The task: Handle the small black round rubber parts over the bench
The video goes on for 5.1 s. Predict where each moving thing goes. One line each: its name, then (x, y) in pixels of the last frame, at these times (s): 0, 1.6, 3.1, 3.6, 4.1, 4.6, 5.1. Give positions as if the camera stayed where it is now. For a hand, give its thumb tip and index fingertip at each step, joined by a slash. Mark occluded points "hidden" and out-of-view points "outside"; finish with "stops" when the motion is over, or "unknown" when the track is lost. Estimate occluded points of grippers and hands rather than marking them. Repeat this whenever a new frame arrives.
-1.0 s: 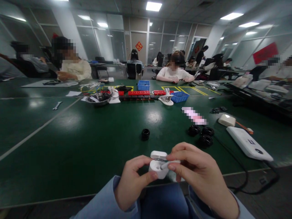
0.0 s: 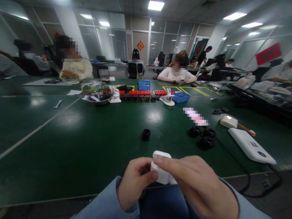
white earbud charging case: (161, 169) (196, 159) (248, 113) (245, 115) (246, 115) (247, 115) (243, 116)
orange charging cable: (246, 129) (249, 129) (262, 123) (258, 124) (258, 125) (257, 123) (256, 124)
left hand: (161, 173)/(163, 166) (209, 166)/(194, 154) (254, 111)/(249, 112) (248, 113)/(244, 115) unknown
right hand: (178, 175)/(157, 161) (255, 123)/(256, 126) (265, 118)/(253, 125) (257, 119)/(248, 125) (258, 119)/(247, 125) stops

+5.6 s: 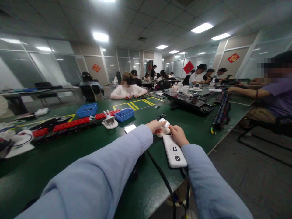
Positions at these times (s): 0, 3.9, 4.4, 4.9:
orange charging cable: (170, 128) hidden (159, 133) (159, 133)
right hand: (169, 126)/(170, 133) (141, 129)/(136, 131) (50, 195)/(54, 180) (18, 213)/(30, 200)

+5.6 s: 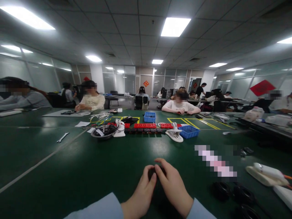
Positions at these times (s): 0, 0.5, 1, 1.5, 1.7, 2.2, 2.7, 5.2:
black round rubber part: (153, 172) (155, 178) (156, 177) (154, 174) (152, 174) (154, 182) (157, 177) (159, 172)
right hand: (156, 166)/(154, 164) (158, 165)/(157, 177) (151, 180)/(156, 175) (158, 168)/(157, 173) (153, 180)/(153, 170) (157, 167)/(161, 190) (151, 179)/(155, 179) (153, 170)/(155, 171)

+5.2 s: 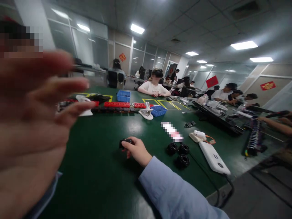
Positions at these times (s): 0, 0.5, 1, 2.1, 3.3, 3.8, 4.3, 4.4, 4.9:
black round rubber part: (126, 144) (124, 147) (127, 144) (118, 150) (118, 149) (119, 153) (119, 151) (120, 151) (117, 153)
right hand: (121, 143)/(123, 143) (117, 147)/(120, 148) (121, 142)/(122, 142) (122, 154)/(115, 146) (120, 152)/(122, 148) (123, 142)/(120, 161) (116, 153)/(122, 156) (116, 150)/(120, 156) (133, 140)/(140, 155)

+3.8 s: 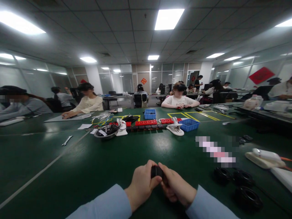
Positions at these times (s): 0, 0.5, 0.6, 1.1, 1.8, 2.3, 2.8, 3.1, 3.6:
black round rubber part: (157, 173) (157, 171) (158, 171) (155, 173) (162, 181) (162, 184) stops
left hand: (162, 174)/(157, 170) (153, 159)/(155, 176) (154, 161)/(155, 174) (156, 167)/(158, 169) (163, 176)/(166, 179) (164, 178)/(167, 182) stops
right hand: (159, 161)/(159, 183) (154, 173)/(160, 177) (154, 170)/(158, 178) (171, 160)/(181, 178) (204, 150)/(209, 136) (204, 149)/(210, 138) (204, 149)/(211, 141) stops

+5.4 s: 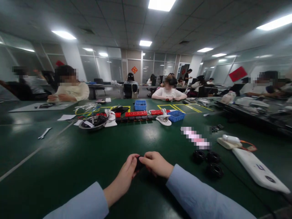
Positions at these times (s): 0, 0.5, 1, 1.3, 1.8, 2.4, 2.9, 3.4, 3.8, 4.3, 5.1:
black round rubber part: (139, 162) (143, 161) (148, 158) (148, 165) (145, 167) (146, 164) (145, 165) (143, 167) (144, 166) (146, 167) (143, 166)
left hand: (137, 156)/(141, 159) (138, 154)/(139, 152) (147, 163)/(147, 153) (143, 171)/(147, 164) (145, 174)/(146, 166) (147, 174)/(146, 165) (143, 171)/(147, 166) (144, 171)/(146, 166) (145, 173)/(148, 167) (147, 176)/(148, 165) (144, 171)/(148, 164)
right hand: (137, 157)/(144, 165) (141, 167)/(139, 157) (145, 158)/(148, 160) (142, 169)/(147, 162) (148, 172)/(143, 166) (142, 167)/(148, 157) (143, 170)/(147, 163) (147, 173)/(142, 172) (148, 174)/(145, 179) (153, 160)/(150, 160) (148, 169)/(146, 165)

